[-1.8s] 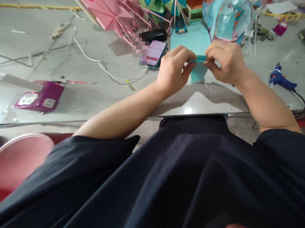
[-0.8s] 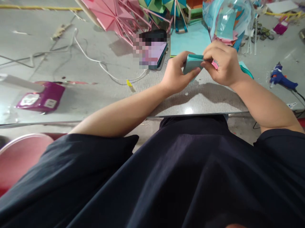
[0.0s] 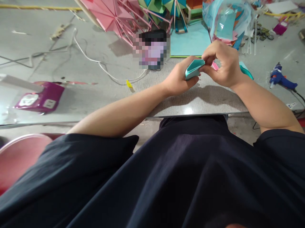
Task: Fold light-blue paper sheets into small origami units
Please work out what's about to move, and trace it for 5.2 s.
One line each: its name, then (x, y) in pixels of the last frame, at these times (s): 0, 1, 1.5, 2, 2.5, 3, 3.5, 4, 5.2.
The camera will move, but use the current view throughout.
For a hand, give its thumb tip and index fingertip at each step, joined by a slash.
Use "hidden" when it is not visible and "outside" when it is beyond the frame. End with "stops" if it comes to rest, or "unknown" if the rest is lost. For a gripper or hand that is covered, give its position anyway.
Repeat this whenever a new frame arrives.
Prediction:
light-blue folded paper: (194, 69) (193, 74) stops
left hand: (198, 80)/(200, 67) (193, 87)/(198, 75) (196, 86)/(199, 76) (195, 86)/(200, 77) (197, 84)/(202, 76) (196, 87)/(201, 79) (197, 88)/(202, 79) (196, 89)/(203, 78) (199, 82)/(198, 80)
right hand: (188, 65)/(199, 63) (193, 67)/(199, 70) (197, 69)/(202, 71) (194, 71)/(200, 72) (195, 75)/(200, 74) (195, 79)/(202, 74) (195, 80)/(202, 74) (194, 78)/(204, 75) (195, 74)/(199, 76)

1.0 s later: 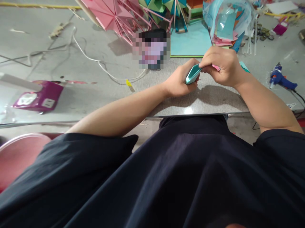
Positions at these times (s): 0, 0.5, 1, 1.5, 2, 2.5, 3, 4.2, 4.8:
left hand: (193, 87)/(198, 75) (196, 86)/(199, 76) (194, 86)/(200, 77) (197, 84)/(202, 76) (196, 87)/(201, 79) (197, 88)/(202, 79) (196, 88)/(203, 78) (199, 81)/(198, 79) (196, 68)/(204, 63)
right hand: (193, 66)/(199, 69) (197, 69)/(202, 71) (194, 71)/(200, 72) (196, 75)/(200, 73) (195, 78)/(202, 74) (195, 80)/(202, 74) (194, 78)/(204, 75) (195, 74)/(199, 76) (199, 65)/(204, 69)

